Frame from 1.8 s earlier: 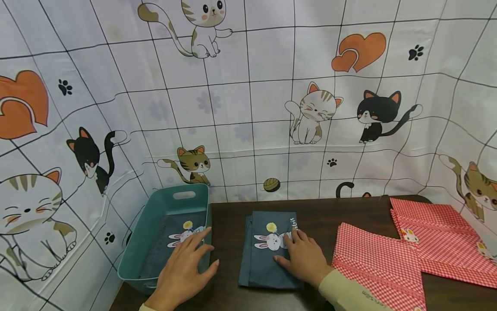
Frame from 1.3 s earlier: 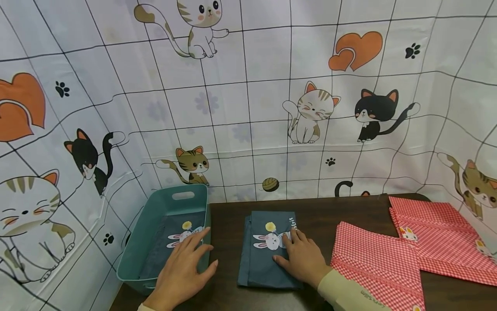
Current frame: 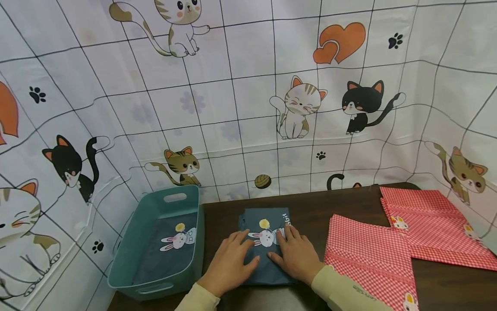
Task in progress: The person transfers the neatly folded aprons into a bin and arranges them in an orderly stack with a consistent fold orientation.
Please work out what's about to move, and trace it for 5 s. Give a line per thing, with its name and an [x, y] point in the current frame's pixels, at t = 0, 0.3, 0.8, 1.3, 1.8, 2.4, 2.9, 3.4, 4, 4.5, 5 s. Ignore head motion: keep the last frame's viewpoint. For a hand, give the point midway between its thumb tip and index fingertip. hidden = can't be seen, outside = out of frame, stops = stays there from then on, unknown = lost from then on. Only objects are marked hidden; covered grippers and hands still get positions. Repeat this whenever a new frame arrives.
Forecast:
left hand: [259, 252] [261, 255] [260, 256] [261, 255] [263, 249] [263, 248] [260, 247] [244, 242] stops

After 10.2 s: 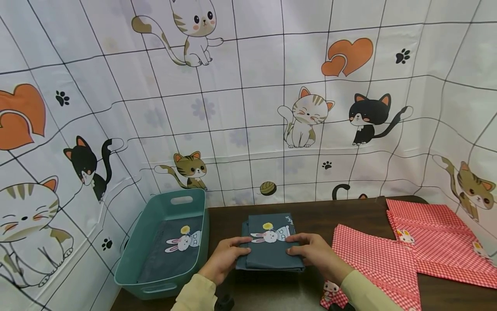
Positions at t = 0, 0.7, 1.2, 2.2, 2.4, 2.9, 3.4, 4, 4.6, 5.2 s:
folded dark blue apron with bunny print: [269, 241] [269, 244] [268, 243] [265, 236] [262, 232] [251, 226] [233, 221] [207, 220] [177, 222] [158, 226]
left hand: [254, 244] [253, 245] [253, 244] [247, 235] [244, 231] [232, 226] [214, 221] [188, 220] [160, 224] [138, 228]
right hand: [288, 245] [288, 245] [287, 245] [284, 238] [282, 233] [271, 227] [255, 223] [230, 220] [202, 222] [181, 228]

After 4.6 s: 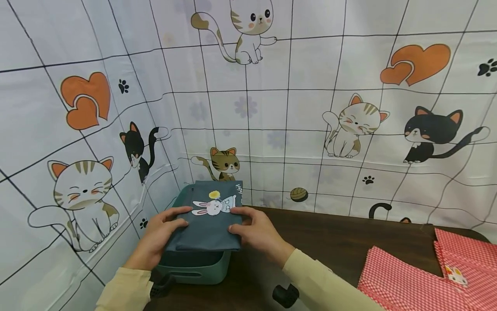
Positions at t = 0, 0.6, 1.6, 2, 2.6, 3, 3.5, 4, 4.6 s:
folded dark blue apron with bunny print: [209, 215] [191, 215] [182, 218] [186, 216] [191, 222] stops
left hand: [192, 214] [173, 213] [164, 218] [167, 219] [171, 225] stops
right hand: [232, 219] [211, 221] [201, 229] [204, 225] [210, 228] stops

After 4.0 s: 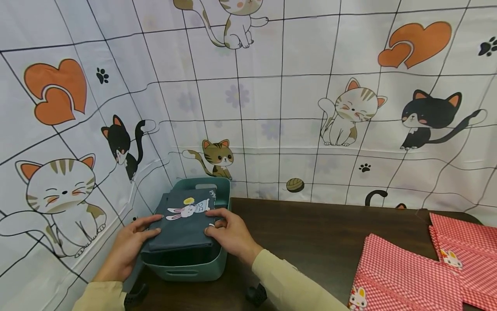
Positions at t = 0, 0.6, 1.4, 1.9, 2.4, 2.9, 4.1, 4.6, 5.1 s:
folded dark blue apron with bunny print: [184, 219] [185, 218] [185, 219] [185, 219] [184, 219] [183, 218] [194, 230] stops
left hand: [167, 221] [166, 221] [165, 220] [164, 221] [165, 222] [164, 221] [179, 221] [229, 238] [245, 255]
right hand: [208, 223] [208, 222] [208, 222] [208, 222] [208, 222] [207, 220] [240, 216] [302, 231] [367, 268]

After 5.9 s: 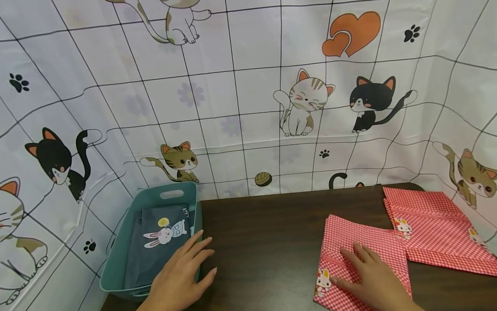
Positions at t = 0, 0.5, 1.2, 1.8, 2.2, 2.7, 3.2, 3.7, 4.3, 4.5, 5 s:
folded red gingham apron: [363, 260] [331, 256] [305, 251] [302, 248] [302, 249] [304, 250] [301, 251] [302, 253] [301, 254] [301, 254] [297, 251]
left hand: [219, 261] [219, 260] [219, 265] [219, 261] [253, 254] [281, 261] [280, 258] [275, 249] stops
right hand: [339, 263] [308, 262] [283, 254] [283, 243] [306, 237] [322, 238] [327, 241] [329, 244] [325, 244] [324, 242] [312, 234]

